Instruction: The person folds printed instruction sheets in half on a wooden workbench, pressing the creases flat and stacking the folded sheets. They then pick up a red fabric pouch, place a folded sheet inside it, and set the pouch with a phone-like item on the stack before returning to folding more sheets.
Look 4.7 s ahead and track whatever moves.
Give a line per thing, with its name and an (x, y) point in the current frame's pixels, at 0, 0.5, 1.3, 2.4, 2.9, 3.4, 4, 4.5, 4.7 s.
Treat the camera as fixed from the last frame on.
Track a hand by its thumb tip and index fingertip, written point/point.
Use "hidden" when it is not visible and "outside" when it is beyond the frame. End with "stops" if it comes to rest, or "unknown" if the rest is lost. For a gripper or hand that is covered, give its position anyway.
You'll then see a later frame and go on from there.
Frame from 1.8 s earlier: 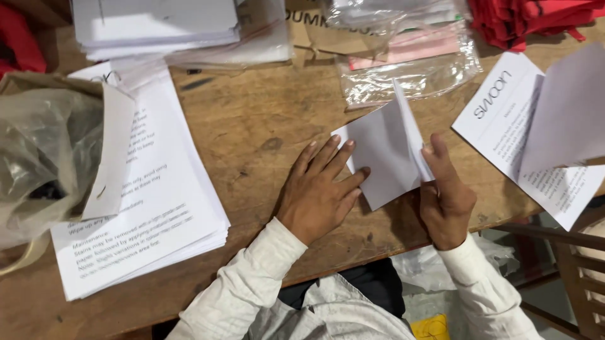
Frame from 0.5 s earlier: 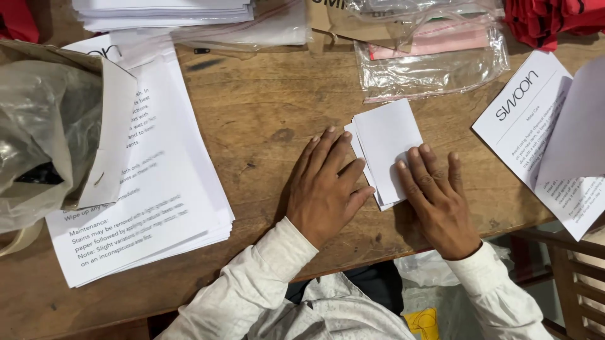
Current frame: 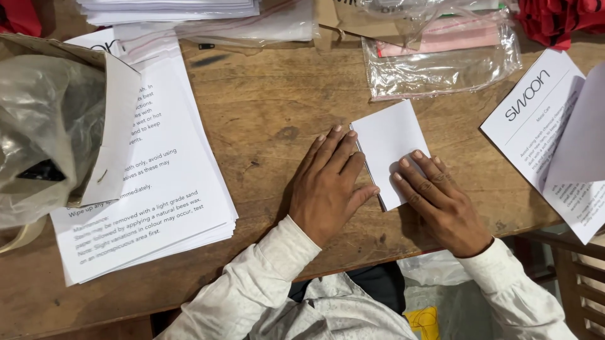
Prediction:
folded white paper sheets: (392, 153) (394, 149) (449, 158) (453, 141) (464, 151) (450, 156) (454, 188) (417, 204) (412, 200)
left hand: (375, 191)/(359, 154) (377, 190)/(360, 153) (399, 195)/(425, 164) (411, 192)/(438, 159) (382, 142)/(408, 102) (377, 155)/(390, 127) (386, 155)/(396, 126) (378, 139)/(384, 136) (371, 139)/(381, 134)
right hand: (413, 199)/(396, 174) (410, 200)/(395, 175) (446, 208)/(454, 197) (438, 206)/(449, 180) (436, 197)/(438, 165) (422, 169)/(424, 153) (421, 190)/(445, 162) (510, 53)/(527, 38) outside

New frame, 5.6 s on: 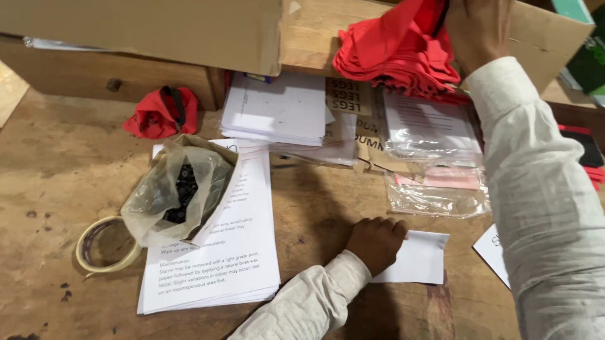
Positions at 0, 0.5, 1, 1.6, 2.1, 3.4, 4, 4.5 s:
folded white paper sheets: (409, 257) (418, 273) (446, 331) (407, 300) (407, 300) (474, 217) (466, 213) (478, 224)
red HARDWARE fabric pouch: (489, 79) (528, 95) (417, 234) (395, 223) (402, 235) (401, 232) (397, 231) (399, 236)
left hand: (398, 238)/(399, 234) (400, 245)/(410, 242) (424, 300)/(428, 290) (377, 267)/(377, 218) (388, 282)/(401, 268) (423, 285)/(428, 273) (410, 270)/(404, 266) (413, 285)/(404, 274)

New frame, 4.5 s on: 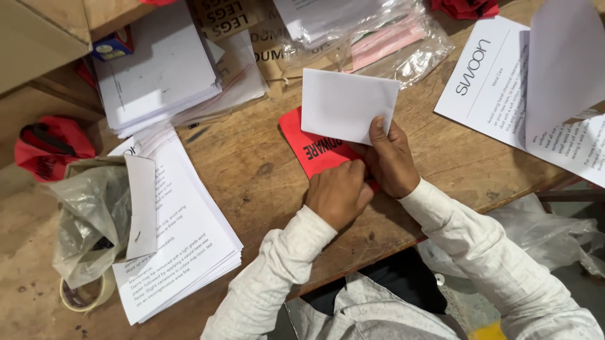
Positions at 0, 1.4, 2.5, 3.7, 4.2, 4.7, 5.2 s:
folded white paper sheets: (349, 107) (330, 121) (373, 188) (379, 185) (373, 196) (367, 199) (370, 205)
red HARDWARE fabric pouch: (321, 149) (334, 165) (315, 161) (311, 139) (310, 154) (312, 152) (339, 155)
left hand: (366, 186)/(354, 180) (343, 186)/(340, 180) (342, 195)/(345, 182) (339, 188)/(332, 181) (356, 185)/(342, 173) (342, 190)/(346, 173) (363, 203)/(367, 185)
right hand: (381, 118)/(358, 109) (353, 119)/(346, 111) (409, 187)/(432, 164) (411, 201)/(404, 214) (397, 205)/(391, 206) (388, 205)/(386, 206) (380, 203)/(381, 189)

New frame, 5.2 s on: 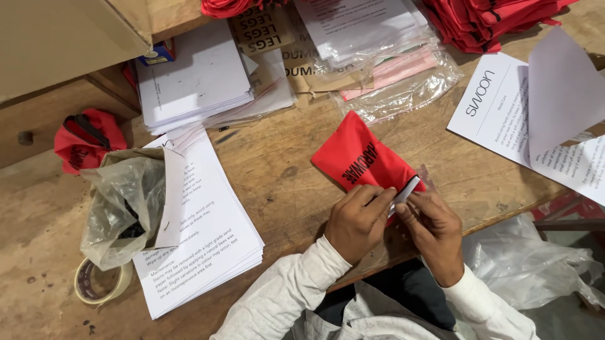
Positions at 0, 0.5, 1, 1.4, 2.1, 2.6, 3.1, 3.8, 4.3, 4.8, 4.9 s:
red HARDWARE fabric pouch: (364, 162) (356, 166) (350, 176) (351, 180) (413, 107) outside (569, 5) outside stops
left hand: (386, 205)/(392, 188) (385, 200)/(387, 187) (376, 195)/(366, 157) (390, 210)/(367, 152) (397, 145)/(386, 102) outside outside outside outside (253, 212)/(220, 196) (237, 233)/(211, 217)
right hand: (400, 209)/(401, 197) (388, 211)/(389, 199) (405, 188)/(418, 170) (382, 181)/(378, 171) (495, 85)/(544, 41) outside outside outside outside (357, 48)/(348, 41) (289, 113)/(276, 113)

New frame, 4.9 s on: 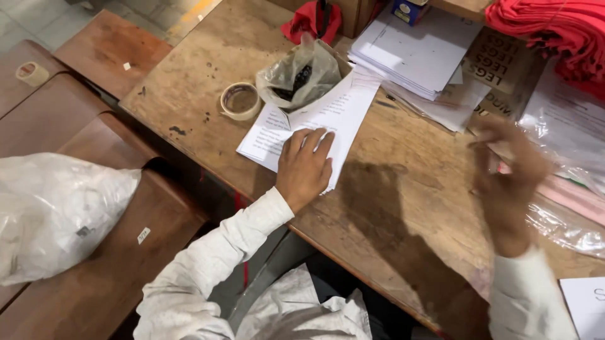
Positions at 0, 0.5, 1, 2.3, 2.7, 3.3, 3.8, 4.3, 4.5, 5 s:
Swoon wood care sheet: (310, 127) (305, 120) (298, 121) (408, 205) (455, 253) (474, 282) (490, 311) (474, 315) (468, 307) (498, 290)
left hand: (330, 163)/(330, 135) (324, 157)/(327, 130) (321, 149)/(317, 133) (349, 158)/(346, 126) (444, 226)/(456, 186) (482, 239)/(493, 187) (479, 246)/(512, 203) (475, 257)/(514, 217) (471, 254)/(505, 212) (454, 244)/(498, 215)
right hand: (476, 130)/(471, 120) (361, 147)/(359, 138) (328, 114)/(331, 108) (439, 233)/(429, 229) (479, 290)/(487, 290) (504, 310)/(503, 292) outside outside outside (575, 320)/outside

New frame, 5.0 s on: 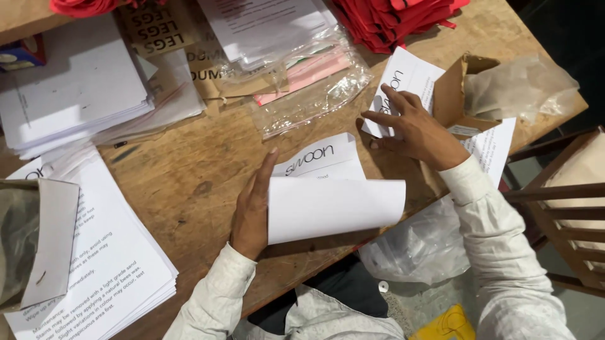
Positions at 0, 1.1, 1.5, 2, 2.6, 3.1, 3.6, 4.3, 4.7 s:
Swoon wood care sheet: (331, 194) (339, 214) (427, 217) (415, 185) (411, 211) (425, 209) (421, 201) (367, 229) (319, 222)
Swoon metal care sheet: (425, 113) (433, 111) (432, 118) (427, 110) (430, 123) (411, 139) (410, 140) (351, 148) (312, 146)
small cardboard box with plastic bag: (468, 96) (468, 96) (468, 96) (468, 96) (468, 96) (444, 111) (453, 107) (476, 91) (443, 105)
left hand: (284, 195)/(274, 151) (303, 202)/(268, 157) (398, 179)/(404, 154) (365, 163)/(376, 148) (390, 137)/(378, 127) (376, 135)/(360, 141) (369, 138)/(353, 151) (297, 157)/(284, 171) (247, 181)/(242, 173)
right hand: (377, 145)/(364, 110) (412, 137)/(412, 122) (420, 132)/(419, 124) (416, 113)/(427, 122) (403, 136)/(410, 123) (389, 158)/(391, 133) (428, 157)/(460, 121) (437, 139)/(494, 105) (314, 136)/(303, 79)

